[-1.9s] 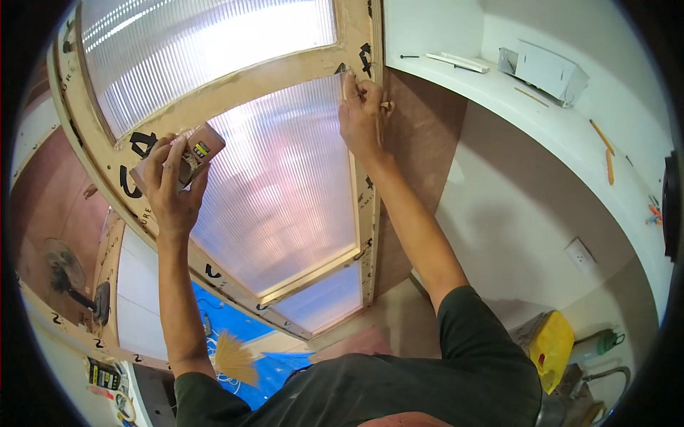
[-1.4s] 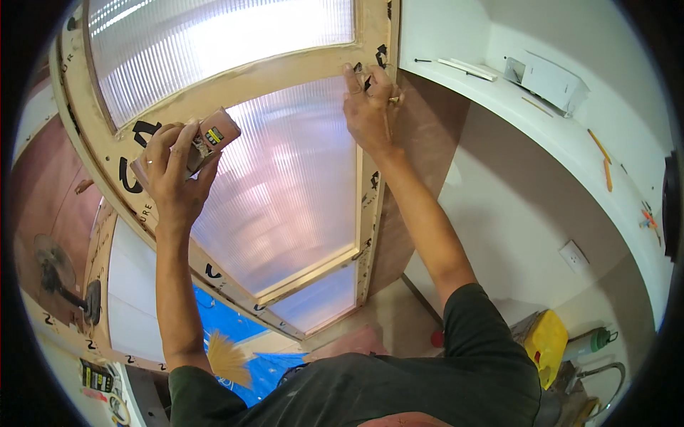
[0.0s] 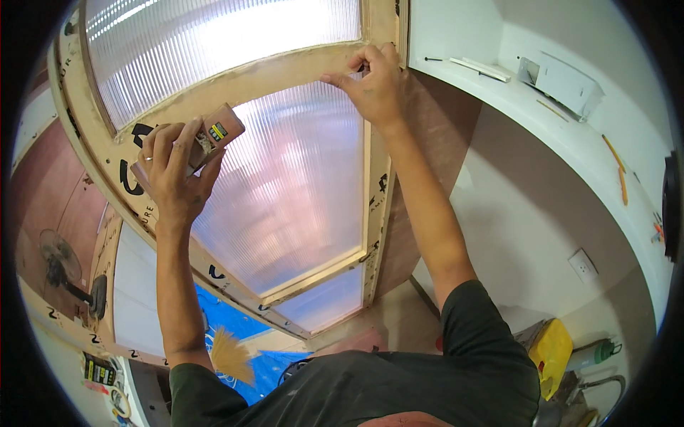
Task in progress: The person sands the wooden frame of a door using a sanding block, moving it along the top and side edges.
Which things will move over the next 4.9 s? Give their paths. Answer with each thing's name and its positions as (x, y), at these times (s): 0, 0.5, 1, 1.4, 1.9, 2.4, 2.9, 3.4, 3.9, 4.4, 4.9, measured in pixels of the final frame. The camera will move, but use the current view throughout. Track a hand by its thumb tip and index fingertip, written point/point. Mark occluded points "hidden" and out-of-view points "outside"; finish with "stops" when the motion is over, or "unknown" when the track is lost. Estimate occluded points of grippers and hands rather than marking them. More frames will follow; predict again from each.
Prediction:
small wooden hand plane (sanding block) with yellow label: (196, 144) (197, 141) (214, 128) (256, 105) (306, 79) (337, 72) (354, 68) (363, 109) (367, 155) (373, 210) (381, 265)
left hand: (212, 153)/(198, 115) (211, 152)/(201, 114) (219, 142)/(219, 105) (258, 121)/(270, 82) (303, 96)/(325, 64) (331, 87)/(355, 61) (352, 78)/(377, 71) (361, 108)/(381, 111) (361, 159)/(378, 159) (366, 221)/(364, 221) (374, 268)/(386, 266)
right hand: (318, 82)/(355, 67) (345, 76)/(366, 68) (397, 110)/(408, 101) (385, 112)/(399, 96) (385, 112)/(394, 96) (385, 113)/(394, 96) (385, 111)/(393, 94) (385, 108)/(393, 92) (389, 108)/(397, 89) (387, 110)/(395, 95) (387, 114)/(395, 96)

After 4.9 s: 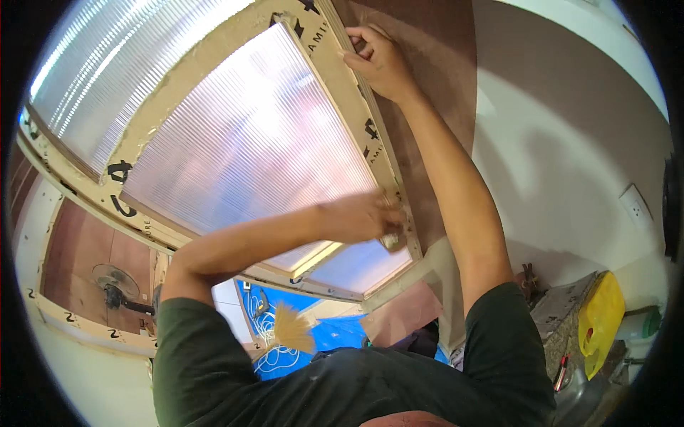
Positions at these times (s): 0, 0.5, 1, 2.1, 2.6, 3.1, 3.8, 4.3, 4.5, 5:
small wooden hand plane (sanding block) with yellow label: (389, 224) (285, 39) (312, 70) (378, 174) (390, 217) (238, 29) outside (225, 29) (239, 52) (246, 43)
left hand: (381, 230)/(395, 224) (282, 45)/(312, 30) (312, 79)/(338, 74) (373, 184)/(374, 184) (380, 220)/(390, 217) (234, 44)/(254, 14) (230, 2)/outside (214, 44)/(230, 7) (234, 64)/(245, 27) (251, 53)/(254, 23)
right hand: (342, 55)/(346, 32) (348, 72)/(350, 54) (347, 76)/(348, 58) (348, 71)/(352, 58) (347, 72)/(347, 53) (321, 96)/(311, 70) (302, 85)/(305, 49) (298, 74)/(293, 40) (310, 84)/(309, 53) (350, 77)/(359, 59)

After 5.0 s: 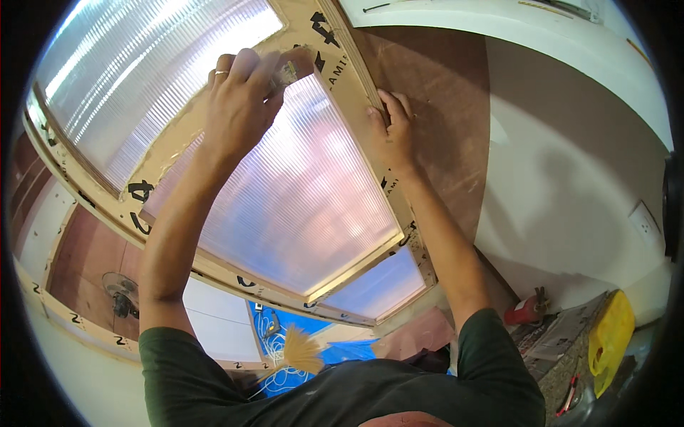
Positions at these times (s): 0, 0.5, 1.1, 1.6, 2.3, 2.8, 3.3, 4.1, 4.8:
small wooden hand plane (sanding block) with yellow label: (271, 74) (297, 50) (335, 105) (369, 150) (400, 212) (347, 171) (272, 159) (315, 322) (320, 335)
left hand: (276, 83)/(279, 55) (291, 58)/(312, 37) (332, 101)/(359, 100) (364, 146)/(378, 146) (395, 221)/(398, 217) (336, 188)/(351, 172) (268, 172)/(287, 140) (320, 328)/(323, 319) (327, 348)/(315, 308)
right hand: (370, 109)/(379, 91) (372, 109)/(378, 91) (368, 114)/(370, 93) (381, 106)/(377, 84) (373, 112)/(372, 90) (355, 152)/(388, 111) (363, 154)/(359, 146) (391, 183)/(393, 182) (336, 333)/(333, 325)

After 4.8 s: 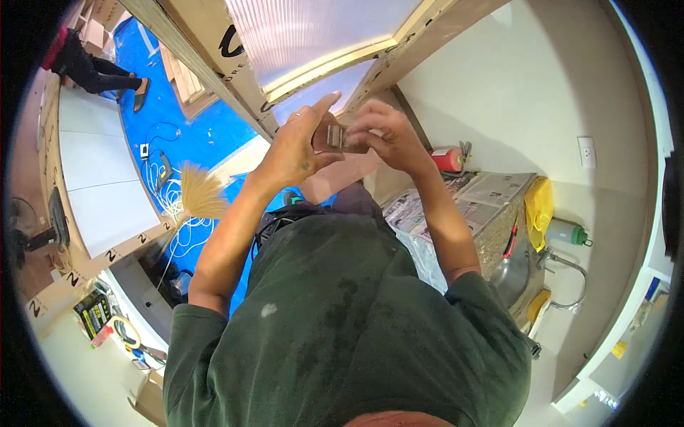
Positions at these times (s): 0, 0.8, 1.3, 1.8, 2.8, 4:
small wooden hand plane (sanding block) with yellow label: (331, 138) (312, 144) (307, 145) (300, 130) (302, 129) (310, 121)
left hand: (336, 159)/(334, 95) (314, 164)/(310, 106) (310, 167)/(293, 109) (279, 123)/(306, 128) (279, 122)/(305, 136) (286, 111)/(313, 127)
right hand: (358, 133)/(354, 122) (324, 147)/(329, 140) (356, 118)/(358, 108) (327, 137)/(329, 112) (313, 120)/(321, 111) (319, 109)/(323, 103)

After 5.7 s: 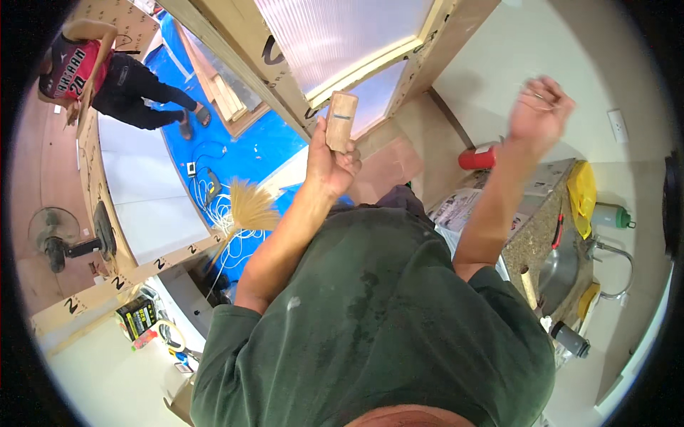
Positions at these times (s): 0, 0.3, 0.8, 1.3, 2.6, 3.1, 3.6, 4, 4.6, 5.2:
small wooden hand plane (sanding block) with yellow label: (341, 122) (347, 120) (332, 139) (341, 139) (386, 112) (377, 159) (357, 146) (367, 140) (308, 119) (339, 7)
left hand: (317, 118)/(344, 133) (322, 119)/(355, 131) (314, 139)/(336, 130) (328, 136)/(344, 133) (383, 117)/(380, 112) (387, 156)/(381, 149) (366, 140)/(355, 138) (373, 132)/(363, 135) (323, 105)/(304, 119) outside
right hand: (570, 101)/(554, 91) (441, 119)/(439, 117) (423, 34)/(442, 32) outside outside (461, 22)/(457, 12) unknown

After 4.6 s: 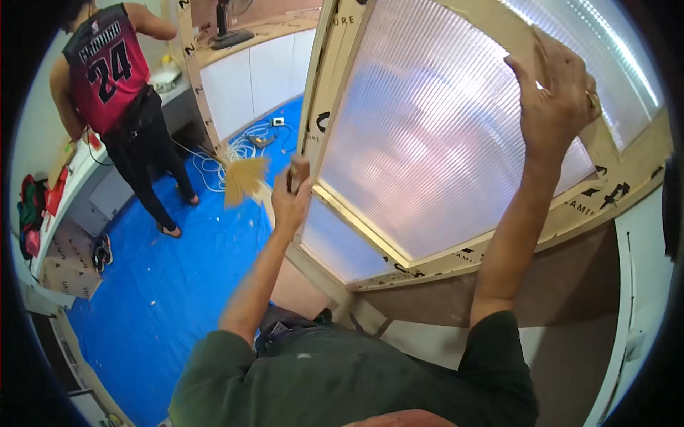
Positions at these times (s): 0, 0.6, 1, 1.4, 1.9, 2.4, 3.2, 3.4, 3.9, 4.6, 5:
small wooden hand plane (sanding block) with yellow label: (298, 176) (363, 142) (359, 64) (337, 75) (340, 80) (353, 40) outside (287, 41) (345, 37) outside outside
left hand: (311, 185)/(299, 174) (376, 140)/(365, 123) (386, 82)/(361, 52) (353, 84)/(327, 58) (356, 88)/(331, 58) (370, 54)/(344, 16) outside (299, 55)/(287, 27) (357, 56)/(338, 14) (369, 4)/outside (396, 7)/outside
right hand: (516, 63)/(535, 42) (489, 150)/(510, 134) (579, 175)/(602, 161) (577, 132)/(605, 103) (566, 119)/(589, 91) (568, 125)/(591, 98) (568, 125)/(588, 100) (570, 128)/(593, 100) (571, 131)/(599, 101) (568, 130)/(596, 100) (565, 130)/(591, 103)

